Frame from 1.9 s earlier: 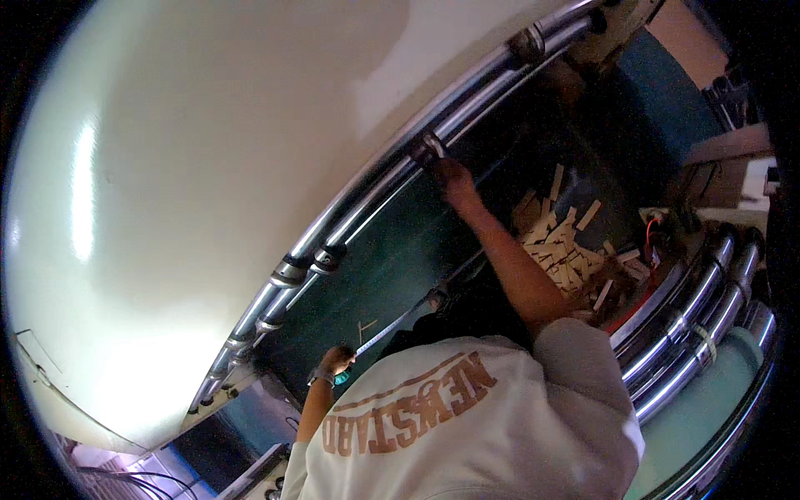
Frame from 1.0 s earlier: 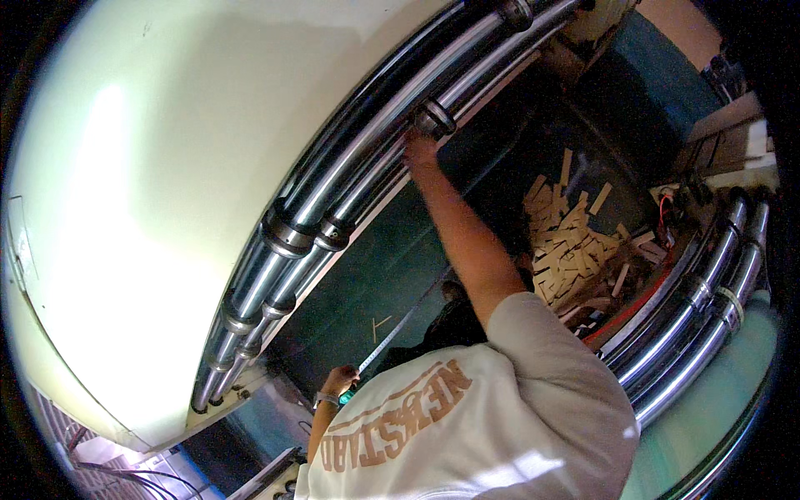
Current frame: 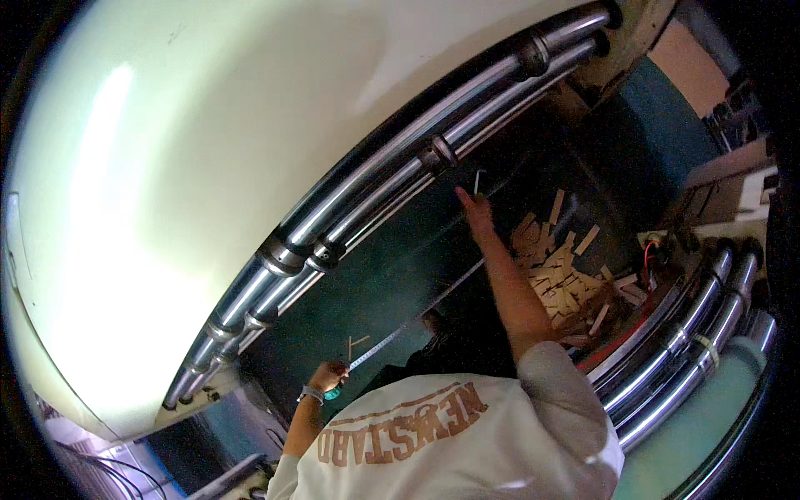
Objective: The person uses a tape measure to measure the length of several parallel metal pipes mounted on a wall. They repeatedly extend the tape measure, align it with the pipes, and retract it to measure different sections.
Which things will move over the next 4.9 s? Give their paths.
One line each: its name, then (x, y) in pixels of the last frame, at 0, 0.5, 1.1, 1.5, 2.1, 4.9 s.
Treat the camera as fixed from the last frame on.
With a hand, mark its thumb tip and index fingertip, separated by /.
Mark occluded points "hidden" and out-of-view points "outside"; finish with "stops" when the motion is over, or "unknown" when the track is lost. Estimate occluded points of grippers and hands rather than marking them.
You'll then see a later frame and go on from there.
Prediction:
green tape measure: (332, 390) (313, 384) (335, 361) (340, 366) (334, 360) (323, 272)
L-shaped hex key: (478, 181) (464, 162) hidden hidden hidden hidden
steel shaft collar: (438, 155) (440, 152) (507, 100) (497, 97) (496, 92) (550, 110)
left hand: (343, 366)/(347, 370) (330, 366)/(331, 369) (351, 337)/(351, 343) (354, 337)/(355, 343) (347, 328)/(347, 333) (319, 260)/(318, 257)
right hand: (459, 193)/(462, 195) (446, 161)/(449, 166) (517, 114)/(505, 111) (505, 104)/(498, 110) (502, 100)/(495, 104) (516, 143)/(509, 134)

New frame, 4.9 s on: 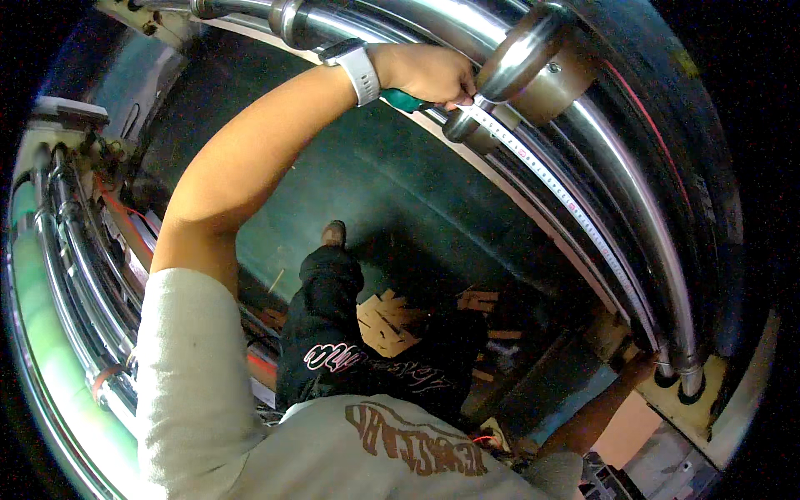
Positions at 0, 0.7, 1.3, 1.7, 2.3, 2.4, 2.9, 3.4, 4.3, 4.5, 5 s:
green tape measure: (405, 100) (417, 106) (418, 105) (424, 106) (428, 108) (427, 108) (432, 106) (423, 105) (430, 103) stops
steel shaft collar: (661, 370) (657, 352) stops
left hand: (467, 104)/(462, 98) (473, 104)/(466, 100) (475, 105)/(472, 102) (474, 99)/(474, 105) (488, 110)/(480, 108) (487, 109)/(481, 105) (487, 104)/(484, 105) (476, 102)/(474, 106) (485, 105)/(477, 102) (490, 109)/(482, 105) (490, 109)/(486, 109)
right hand: (623, 330)/(630, 320) (631, 316)/(639, 309) (634, 327)/(643, 322) (640, 336)/(649, 332) (645, 347)/(653, 346) (644, 345)/(653, 344) (646, 345)/(655, 346) (645, 348)/(655, 347) (652, 343)/(648, 333) (651, 338)/(645, 329) (650, 326)/(641, 318)

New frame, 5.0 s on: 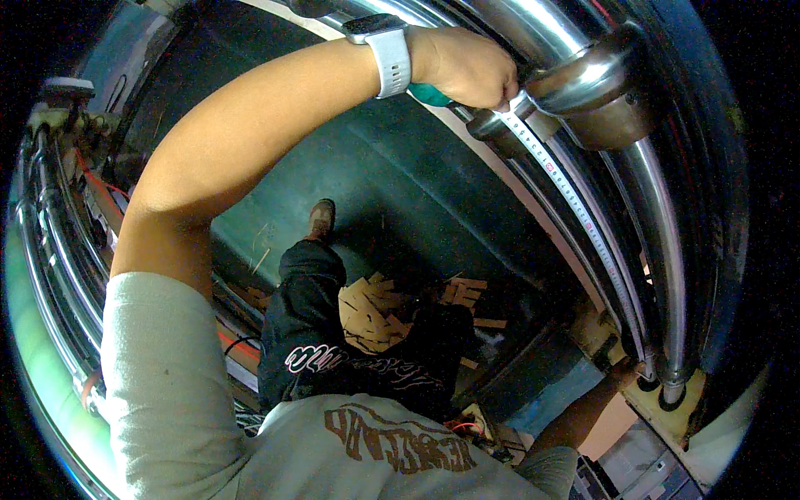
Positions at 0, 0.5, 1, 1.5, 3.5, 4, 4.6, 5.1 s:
green tape measure: (430, 94) (432, 95) (428, 95) (366, 173) (313, 288) (258, 295) (195, 248) (152, 147)
L-shaped hex key: hidden hidden hidden hidden hidden (467, 299) (423, 249) (298, 118)
steel shaft collar: (646, 369) (646, 370) (646, 372) (638, 340) stops
left hand: (503, 106)/(497, 104) (508, 105)/(499, 101) (501, 108)/(495, 102) (403, 187)/(392, 169) (337, 306)/(325, 301) (290, 296)/(301, 267) (212, 252)/(234, 208) (151, 185)/(191, 70)
right hand: (637, 340)/(628, 331) (634, 338)/(624, 330) (625, 331)/(616, 323) (629, 353)/(626, 346) (608, 341)/(609, 344) (452, 289)/(446, 298) (407, 279)/(404, 290) (255, 121)/(246, 129)

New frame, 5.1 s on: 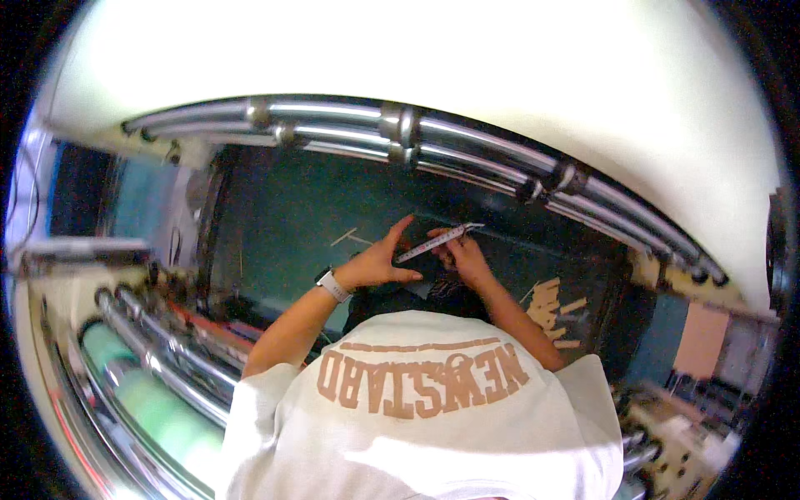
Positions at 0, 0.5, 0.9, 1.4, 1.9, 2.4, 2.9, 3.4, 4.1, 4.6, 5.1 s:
green tape measure: (390, 262) (388, 218) (352, 145) (358, 136) (362, 141) (366, 133) (369, 132) (366, 130) (362, 133) (355, 138) (375, 147)
L-shaped hex key: (470, 229) (508, 218) (593, 185) (594, 182) (601, 186) (598, 183) (600, 183) (600, 183) (605, 184) (595, 185) (602, 191)
left hand: (416, 278)/(407, 218) (408, 240)/(423, 203) (375, 140)/(371, 138) (386, 127)/(381, 124) (391, 121)/(386, 118) (393, 119)/(388, 117) (397, 119)/(388, 118) (395, 118)/(389, 118) (387, 120)/(383, 115) (389, 125)/(383, 123) (405, 138)/(401, 136)
right hand: (450, 236)/(441, 240) (479, 225)/(481, 227) (573, 180)/(571, 182) (580, 178)/(579, 182) (583, 177)/(584, 182) (585, 178)/(582, 180) (586, 178)/(583, 181) (585, 177)/(581, 181) (581, 176)/(579, 180) (576, 180)/(578, 182) (589, 186)/(587, 194)

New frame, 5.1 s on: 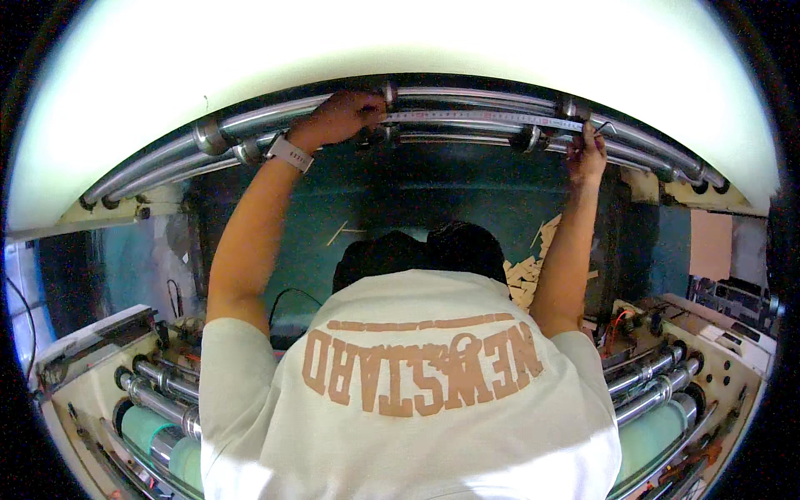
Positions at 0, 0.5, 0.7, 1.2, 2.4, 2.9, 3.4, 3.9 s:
green tape measure: (352, 135) (335, 136) (343, 134) (356, 133) stops
L-shaped hex key: (602, 126) (619, 129) (620, 128) stops
left hand: (385, 117)/(379, 116) (373, 112)/(368, 112) (378, 106)/(371, 107) (380, 102)/(374, 99) (379, 96)/(377, 96) stops
right hand: (588, 123)/(588, 132) (611, 126)/(609, 137) stops

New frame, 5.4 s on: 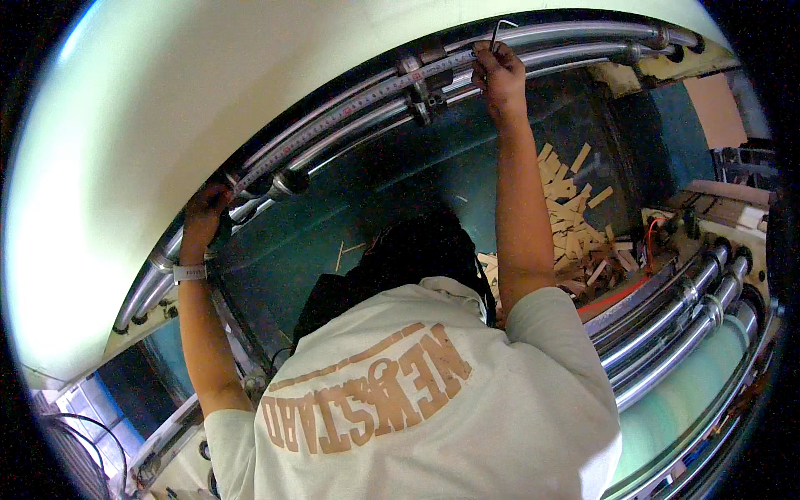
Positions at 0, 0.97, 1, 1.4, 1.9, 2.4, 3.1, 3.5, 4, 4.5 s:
green tape measure: (221, 227) (268, 194) (270, 194) (269, 172) (273, 158) (273, 157) (270, 160) (272, 159) (227, 212) (227, 212)
L-shaped hex key: (498, 30) (523, 32) (518, 30) hidden hidden hidden hidden hidden (505, 26) (498, 26)
left hand: (226, 197)/(224, 193) (243, 181)/(243, 174) (243, 180)/(244, 173) (240, 181)/(242, 178) (233, 174)/(234, 171) (226, 190)/(232, 193) (222, 195)/(231, 194) (225, 190)/(236, 194) (230, 197)/(228, 195) (221, 204)/(221, 203)
right hand: (475, 48)/(479, 49) (510, 45)/(514, 44) (511, 41)/(515, 43) (496, 35)/(501, 43) (513, 35)/(512, 39) (513, 34)/(516, 35) (507, 30)/(509, 39) (509, 33)/(511, 42) (494, 45)/(495, 44) (484, 49)/(484, 51)

